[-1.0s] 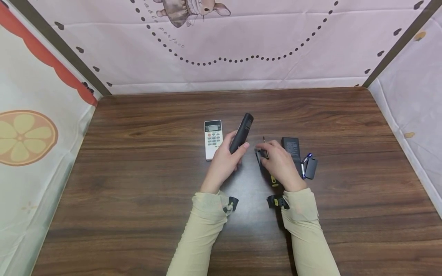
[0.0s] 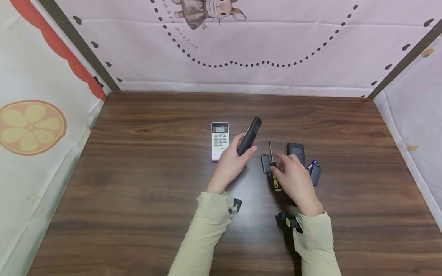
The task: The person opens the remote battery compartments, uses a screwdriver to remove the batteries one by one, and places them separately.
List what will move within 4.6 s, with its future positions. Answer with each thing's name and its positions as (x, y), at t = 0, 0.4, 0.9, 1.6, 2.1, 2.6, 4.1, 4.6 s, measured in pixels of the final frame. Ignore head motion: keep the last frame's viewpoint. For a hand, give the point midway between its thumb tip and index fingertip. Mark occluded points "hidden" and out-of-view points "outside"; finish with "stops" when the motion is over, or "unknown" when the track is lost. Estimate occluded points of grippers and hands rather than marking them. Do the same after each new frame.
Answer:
black and yellow screwdriver: (274, 169) (274, 169) (276, 166) (278, 166) (281, 159) (279, 157) (275, 166) (282, 168)
left hand: (242, 139) (243, 140) (244, 141) (245, 140) (238, 138) (232, 136) (235, 147) (238, 147)
right hand: (263, 160) (264, 164) (263, 168) (266, 166) (268, 159) (266, 157) (255, 167) (257, 168)

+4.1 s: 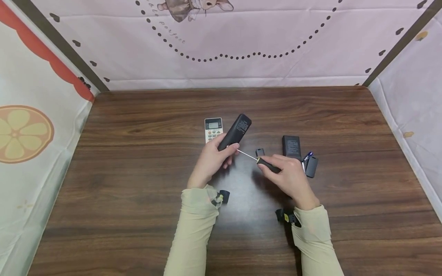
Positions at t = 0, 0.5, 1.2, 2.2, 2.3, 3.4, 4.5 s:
smaller black remote control: (233, 134) (235, 134) (234, 135) (227, 133) (229, 134) (227, 131) (222, 130)
left hand: (228, 143) (231, 144) (230, 145) (222, 133) (222, 133) (227, 139) (222, 134)

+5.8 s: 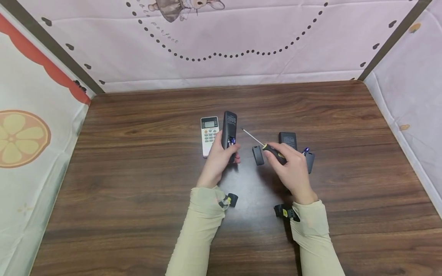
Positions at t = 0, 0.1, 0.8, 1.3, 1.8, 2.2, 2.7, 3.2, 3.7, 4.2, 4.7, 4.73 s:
smaller black remote control: (229, 136) (233, 136) (262, 146) (269, 143) (269, 142) (267, 142) (262, 144) (238, 144) (239, 153) (244, 158) (252, 161) (252, 162)
narrow black battery cover: (258, 156) (258, 156) (258, 156) (266, 153) (267, 153) (272, 154) (266, 157) stops
black and yellow screwdriver: (269, 149) (271, 148) (287, 147) (288, 147) (285, 146) (284, 146) (283, 148) (262, 160) (258, 162) stops
blue and silver battery: (230, 143) (234, 144) hidden hidden hidden (274, 172) (271, 177) stops
blue and silver battery: (233, 141) (237, 143) (255, 155) (263, 161) (272, 167) (279, 172) stops
left hand: (226, 138) (228, 139) (244, 146) (252, 145) (254, 145) (255, 145) (253, 144) (238, 145) (236, 148) (240, 152) (246, 157) (246, 157)
right hand: (257, 149) (258, 148) (269, 143) (270, 142) (269, 143) (269, 143) (271, 143) (255, 151) (251, 153) stops

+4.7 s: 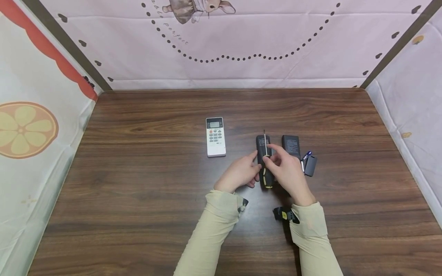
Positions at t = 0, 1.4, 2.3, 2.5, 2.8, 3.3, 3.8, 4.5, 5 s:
black and yellow screwdriver: (267, 161) (251, 170) stops
left hand: (250, 157) (220, 140) (212, 139) (210, 138) (207, 137) (204, 136) (207, 133) (200, 126) (201, 126)
right hand: (256, 152) (242, 158) (225, 138) (220, 140) (219, 142) (214, 142) (213, 139) (205, 145) (207, 146)

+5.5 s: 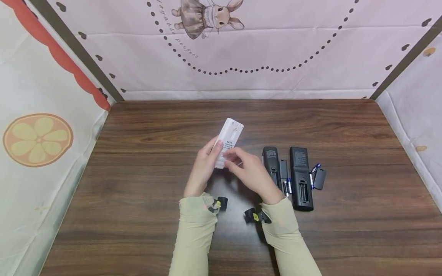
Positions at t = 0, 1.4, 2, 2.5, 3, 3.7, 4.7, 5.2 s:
black and yellow screwdriver: (260, 182) (260, 182) (260, 182) (260, 182) (260, 182) (260, 182) (254, 182) (251, 182)
white battery cover: (221, 162) (225, 163) (245, 161) (248, 164) stops
right hand: (216, 159) (224, 161) (240, 158) (243, 159) (244, 160) (244, 158) (247, 176) (239, 180)

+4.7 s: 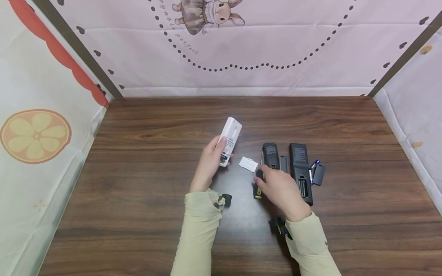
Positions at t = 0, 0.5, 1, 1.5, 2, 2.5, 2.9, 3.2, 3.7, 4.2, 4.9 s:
black and yellow screwdriver: (259, 175) (256, 175) (263, 168) (275, 158) (270, 160) (272, 164) (272, 164) (275, 165) (278, 166) (276, 165) (279, 166)
white remote control: (229, 142) (229, 142) (230, 142) (230, 142) (228, 140) (222, 135) (221, 135) (221, 134) (225, 134) (220, 134) (220, 134)
right hand: (247, 173) (239, 177) (240, 170) (246, 159) (247, 163) (243, 167) (245, 167) (247, 166) (245, 166) (247, 169) (248, 168)

